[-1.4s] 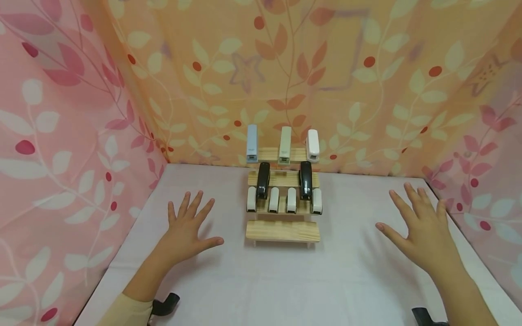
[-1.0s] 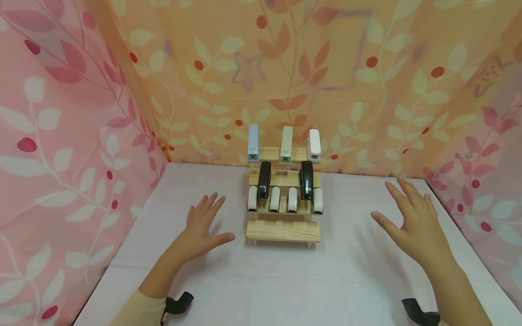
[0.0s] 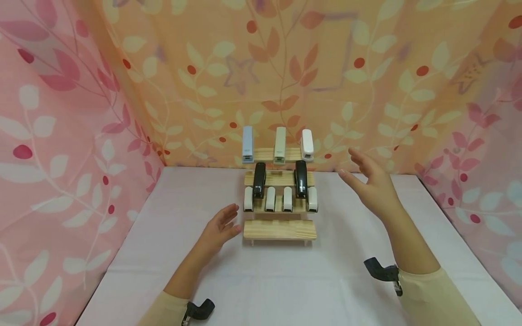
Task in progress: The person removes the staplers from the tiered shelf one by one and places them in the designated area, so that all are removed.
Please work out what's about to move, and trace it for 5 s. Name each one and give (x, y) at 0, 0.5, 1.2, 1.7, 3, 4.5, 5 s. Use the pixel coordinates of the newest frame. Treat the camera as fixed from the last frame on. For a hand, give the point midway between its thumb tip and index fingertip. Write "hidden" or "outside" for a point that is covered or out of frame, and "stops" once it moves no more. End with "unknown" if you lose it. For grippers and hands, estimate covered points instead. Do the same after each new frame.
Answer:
white stapler: (307, 145) (307, 145) (307, 142) (307, 142) (325, 148) (337, 185) (334, 192)
left hand: (238, 217) (241, 224) (244, 230) stops
right hand: (343, 160) (320, 147) (305, 144) (302, 144) (330, 151) (343, 189) (339, 196)

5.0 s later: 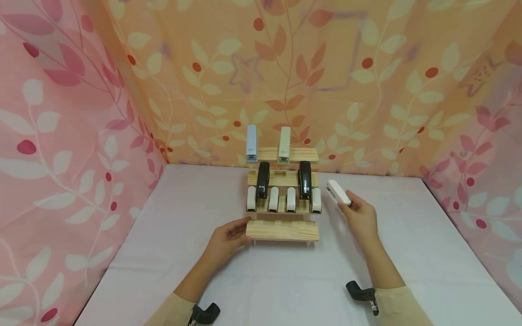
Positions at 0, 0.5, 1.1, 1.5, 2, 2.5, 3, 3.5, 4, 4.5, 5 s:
white stapler: (338, 194) (336, 199) (333, 201) (331, 202) (331, 203) (329, 207) stops
right hand: (343, 198) (341, 202) (337, 204) (332, 207) (332, 208) (341, 203) (336, 190) (317, 164) (289, 144) (279, 142) (278, 143)

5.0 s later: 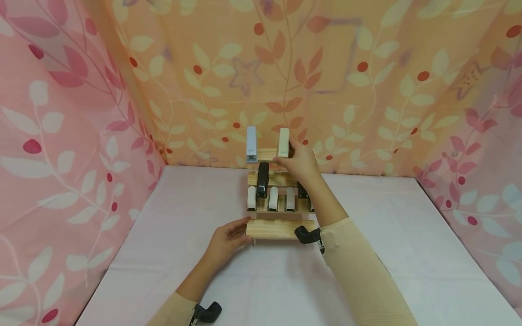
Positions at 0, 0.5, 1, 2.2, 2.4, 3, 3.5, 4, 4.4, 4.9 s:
pale green stapler: (284, 143) (283, 142) (281, 143) (310, 145) (320, 149) (347, 168) (355, 174) (352, 181) (349, 188) (348, 194)
right hand: (278, 143) (280, 147) (283, 145) (320, 152) (331, 159) (358, 178) (366, 183) (362, 189) (359, 194) (358, 200)

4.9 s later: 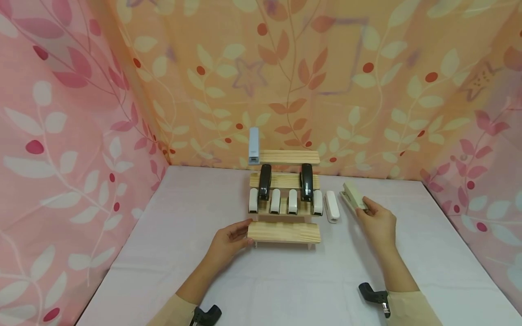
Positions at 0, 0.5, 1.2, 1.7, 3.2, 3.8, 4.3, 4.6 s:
right hand: (362, 203) (359, 205) (354, 212) (354, 213) (348, 188) (312, 159) (274, 139) (260, 138)

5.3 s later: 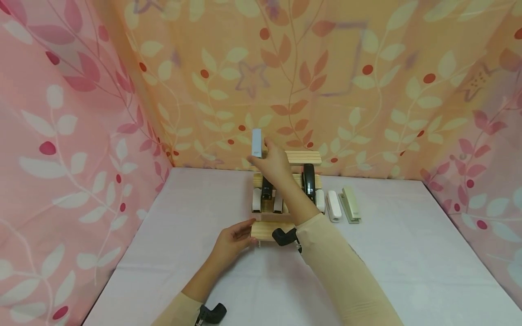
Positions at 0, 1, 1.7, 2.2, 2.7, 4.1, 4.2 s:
light blue stapler: (257, 144) (256, 143) (257, 139) (267, 138) (297, 149) (372, 179) (373, 181)
right hand: (255, 146) (253, 149) (260, 141) (274, 141) (308, 155) (383, 188) (385, 189)

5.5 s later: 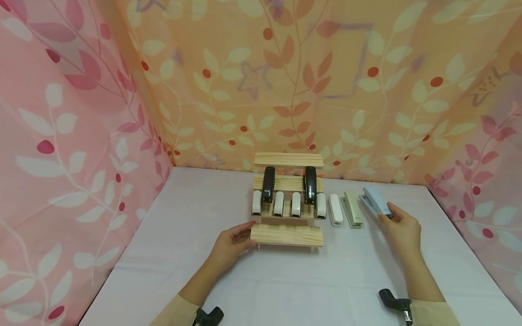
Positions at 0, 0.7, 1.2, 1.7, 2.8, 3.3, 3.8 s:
right hand: (385, 208) (383, 212) (379, 218) (377, 219) (358, 200) (324, 192) (315, 187)

